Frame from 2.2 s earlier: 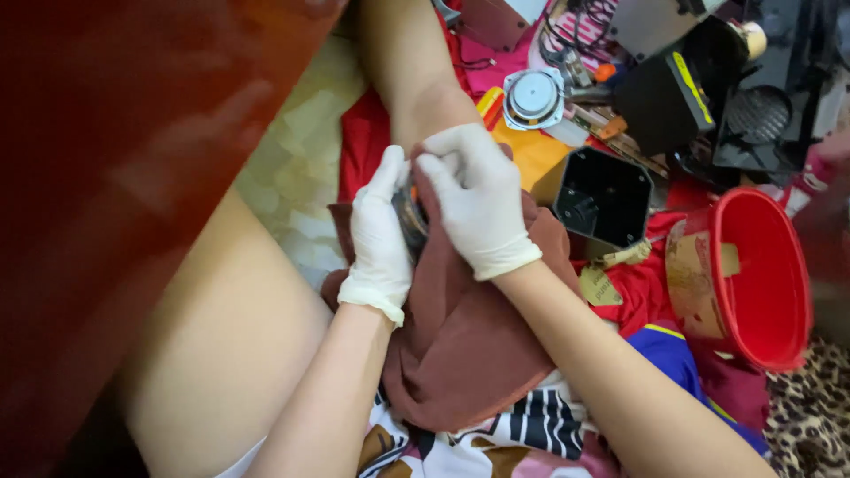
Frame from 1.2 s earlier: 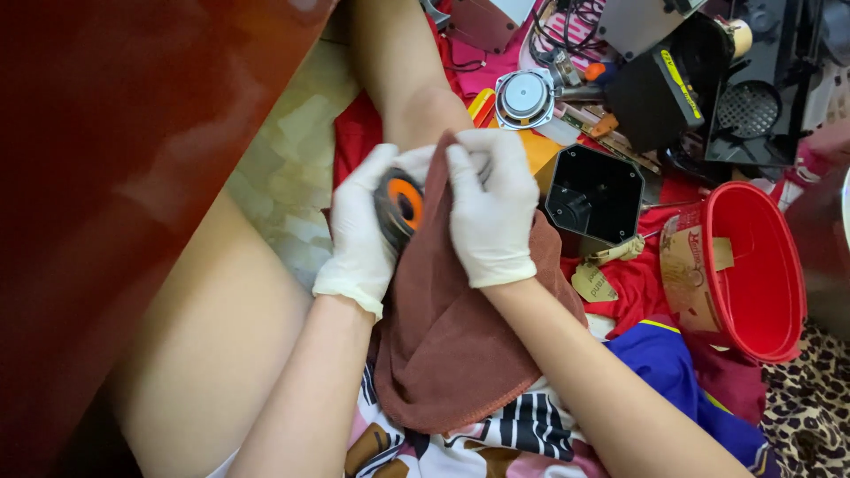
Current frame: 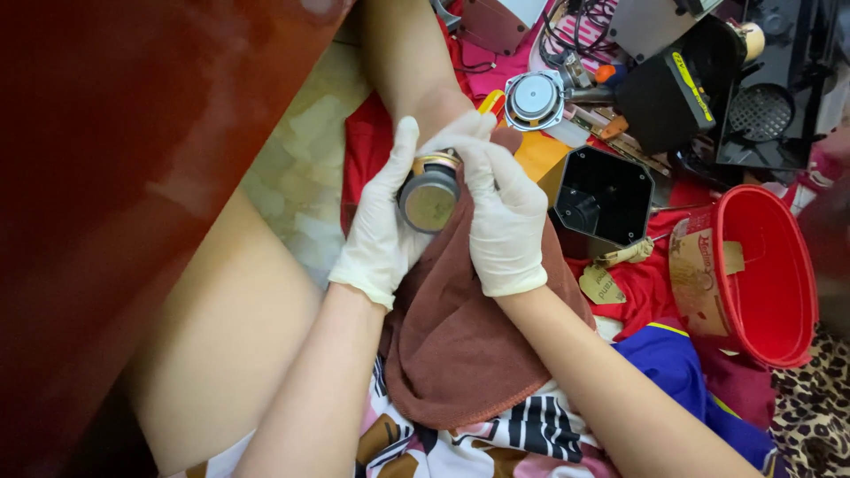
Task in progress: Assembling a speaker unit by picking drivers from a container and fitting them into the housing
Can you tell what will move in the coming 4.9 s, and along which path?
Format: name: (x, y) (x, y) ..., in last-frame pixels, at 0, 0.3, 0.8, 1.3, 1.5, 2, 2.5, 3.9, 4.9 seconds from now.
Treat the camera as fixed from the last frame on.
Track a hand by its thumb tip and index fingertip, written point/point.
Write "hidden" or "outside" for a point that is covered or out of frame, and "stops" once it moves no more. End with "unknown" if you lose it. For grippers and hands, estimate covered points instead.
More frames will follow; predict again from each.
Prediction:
speaker driver with yellow-gold magnet: (430, 195) (403, 177) hidden hidden hidden (425, 183) hidden (423, 182) (425, 182)
brown cloth: (471, 325) (471, 329) (458, 327) (450, 324) (454, 324) (458, 318) (461, 313) (490, 324) (490, 324)
left hand: (412, 111)/(458, 110) (356, 119)/(417, 106) (370, 131)/(413, 127) (458, 150)/(461, 148) (423, 171)/(424, 154) (378, 146)/(416, 138) (321, 148)/(411, 131) (392, 114)/(441, 120) (396, 113)/(437, 122)
right hand: (461, 151)/(456, 119) (435, 179)/(433, 131) (400, 171)/(395, 128) (415, 158)/(414, 118) (409, 162)/(408, 121) (450, 168)/(437, 123) (438, 179)/(457, 120) (504, 155)/(514, 152) (505, 137)/(509, 142)

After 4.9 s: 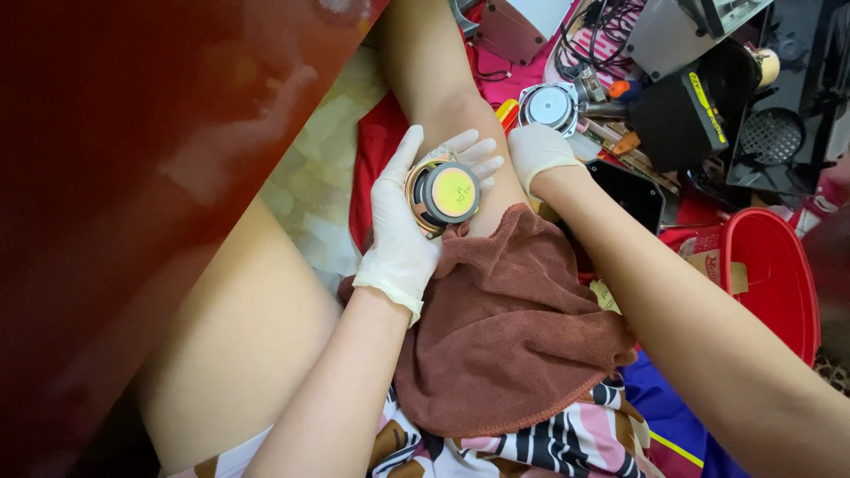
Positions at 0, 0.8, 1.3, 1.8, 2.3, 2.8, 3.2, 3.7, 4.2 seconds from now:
speaker driver with yellow-gold magnet: (445, 194) (453, 167) (458, 180) (461, 178) (466, 173) (470, 175) (470, 175) (469, 176) (479, 178)
left hand: (420, 123)/(460, 134) (401, 103)/(458, 103) (399, 131)/(457, 114) (397, 130)/(457, 112) (395, 129)/(438, 111) (401, 125)/(451, 105) (400, 135)/(447, 116) (406, 137)/(447, 121) (423, 141)/(456, 127)
right hand: (519, 149)/(521, 154) (557, 145)/(549, 138) (522, 198)/(522, 175) (528, 181)/(523, 169) (511, 175)/(527, 159) (520, 175)/(533, 149) (530, 166)/(539, 150) (583, 128)/(579, 138) (463, 197)/(512, 163)

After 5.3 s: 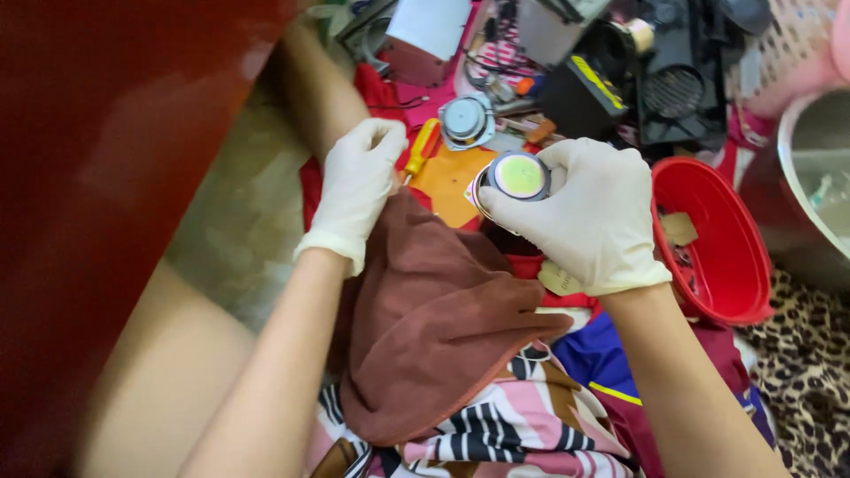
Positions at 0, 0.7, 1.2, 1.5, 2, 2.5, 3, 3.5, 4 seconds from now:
speaker driver with yellow-gold magnet: (511, 183) (640, 169) (608, 164) (575, 172) (574, 178) (574, 182) (573, 182) (571, 182) (592, 176)
left hand: (397, 136)/(407, 143) (445, 182)/(438, 167) (475, 136)/(471, 130) (537, 127)/(541, 121) (555, 150)/(554, 145) (548, 150)/(546, 142) (541, 152)/(541, 143) (477, 90)/(484, 112) (439, 193)/(434, 194)
right hand: (487, 198)/(540, 176) (610, 170)/(657, 175) (583, 169)/(632, 164) (551, 192)/(587, 162) (553, 199)/(587, 162) (553, 201)/(589, 159) (548, 201)/(585, 158) (553, 202)/(585, 157) (569, 194)/(604, 162)

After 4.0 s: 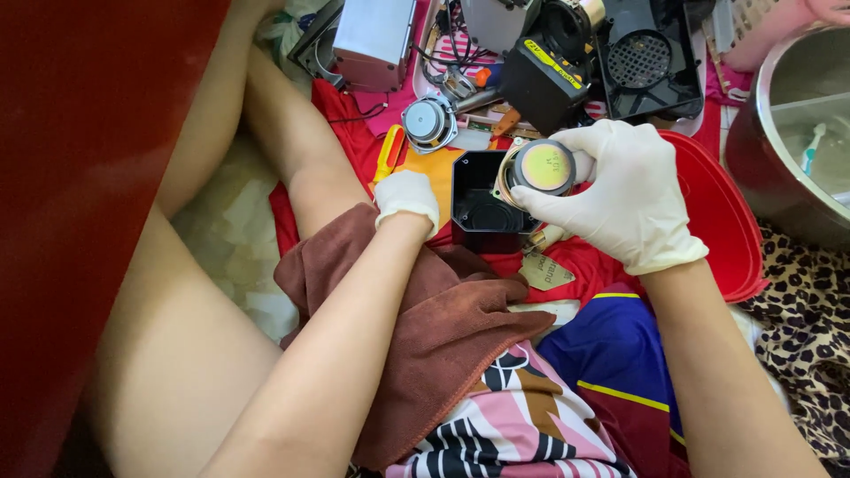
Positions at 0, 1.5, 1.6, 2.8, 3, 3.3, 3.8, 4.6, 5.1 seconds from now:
speaker driver with yellow-gold magnet: (541, 171) (538, 172) (538, 171) (524, 180) (524, 179) (526, 168) (520, 165) (520, 167) (543, 156)
left hand: (418, 197)/(416, 198) (409, 195)/(408, 197) (413, 198)/(410, 201) (421, 178)/(439, 157) (451, 183)/(463, 165) (469, 200)/(470, 179) (465, 196)/(470, 183) (476, 189)/(473, 180) (444, 178)/(451, 187)
right hand: (519, 193)/(552, 154) (520, 196)/(553, 156) (518, 195)/(552, 156) (505, 203)/(537, 160) (502, 199)/(537, 161) (504, 186)/(542, 150) (500, 185)/(537, 142) (501, 187)/(533, 145) (518, 175)/(558, 140)

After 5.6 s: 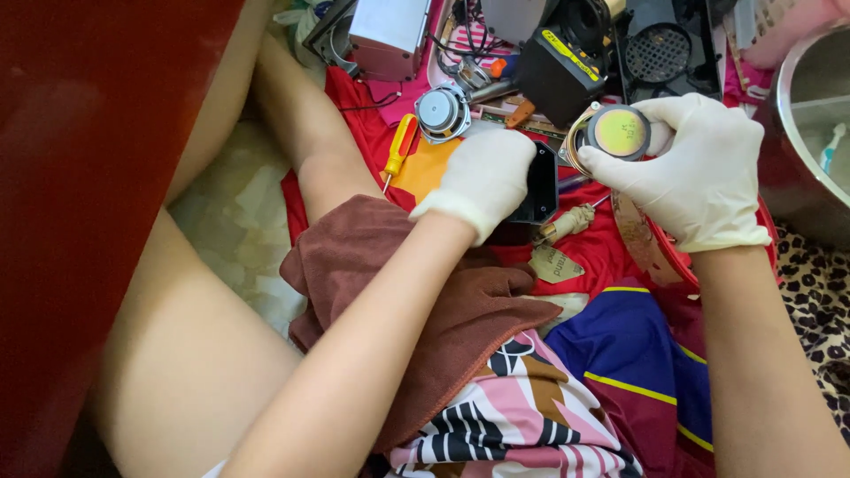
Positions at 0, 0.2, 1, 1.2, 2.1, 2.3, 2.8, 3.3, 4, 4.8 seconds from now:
speaker driver with yellow-gold magnet: (612, 137) (608, 141) (605, 144) (601, 145) (611, 143) (609, 141) (647, 111) (606, 133) (609, 137) (601, 137)
black octagonal speaker housing: (531, 197) (531, 197) (531, 197) (531, 197) (531, 197) (531, 197) (475, 122) (423, 104) (455, 131) (448, 176)
left hand: (515, 169)/(519, 166) (539, 196)/(523, 185) (532, 180)/(527, 179) (545, 171)/(532, 179) (472, 138)/(466, 112) (523, 231)/(514, 143) (425, 100)/(453, 90) (352, 100)/(415, 80) (407, 104)/(437, 111) (550, 178)/(456, 97)
right hand: (586, 152)/(634, 118) (585, 158)/(633, 121) (578, 159)/(630, 126) (576, 158)/(625, 124) (591, 161)/(635, 125) (583, 159)/(634, 123) (618, 123)/(672, 88) (589, 155)/(631, 110) (586, 157)/(632, 112) (581, 156)/(623, 116)

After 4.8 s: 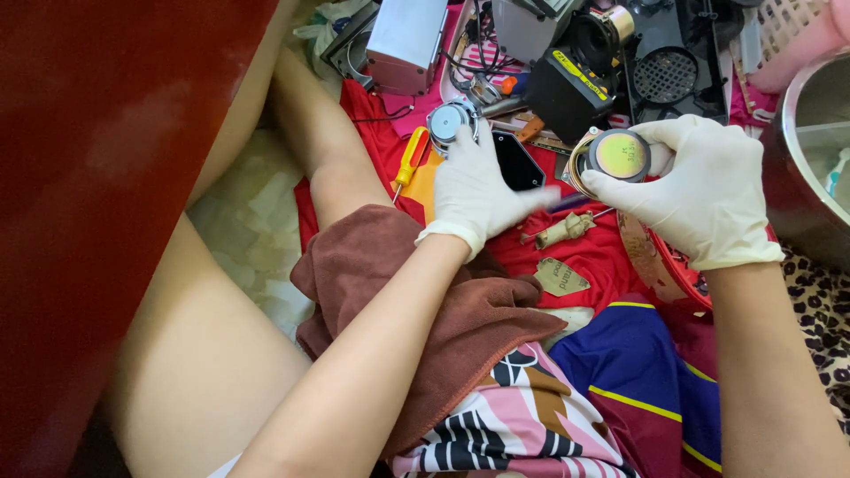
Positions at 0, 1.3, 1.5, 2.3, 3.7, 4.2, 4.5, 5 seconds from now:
speaker driver with yellow-gold magnet: (612, 159) (563, 168) (540, 172) (554, 177) (577, 155) (574, 154) (572, 157) (570, 160)
left hand: (561, 196)/(473, 115) (391, 258)/(400, 250) (402, 274)/(394, 247) (379, 270)/(378, 257) (564, 210)/(539, 190) (559, 206)/(527, 187) stops
right hand: (593, 176)/(635, 140) (540, 192)/(578, 146) (527, 195)/(555, 152) (535, 199)/(569, 158) (555, 151)/(611, 171) (550, 154)/(611, 170) (548, 154)/(608, 180) (548, 160)/(604, 186)

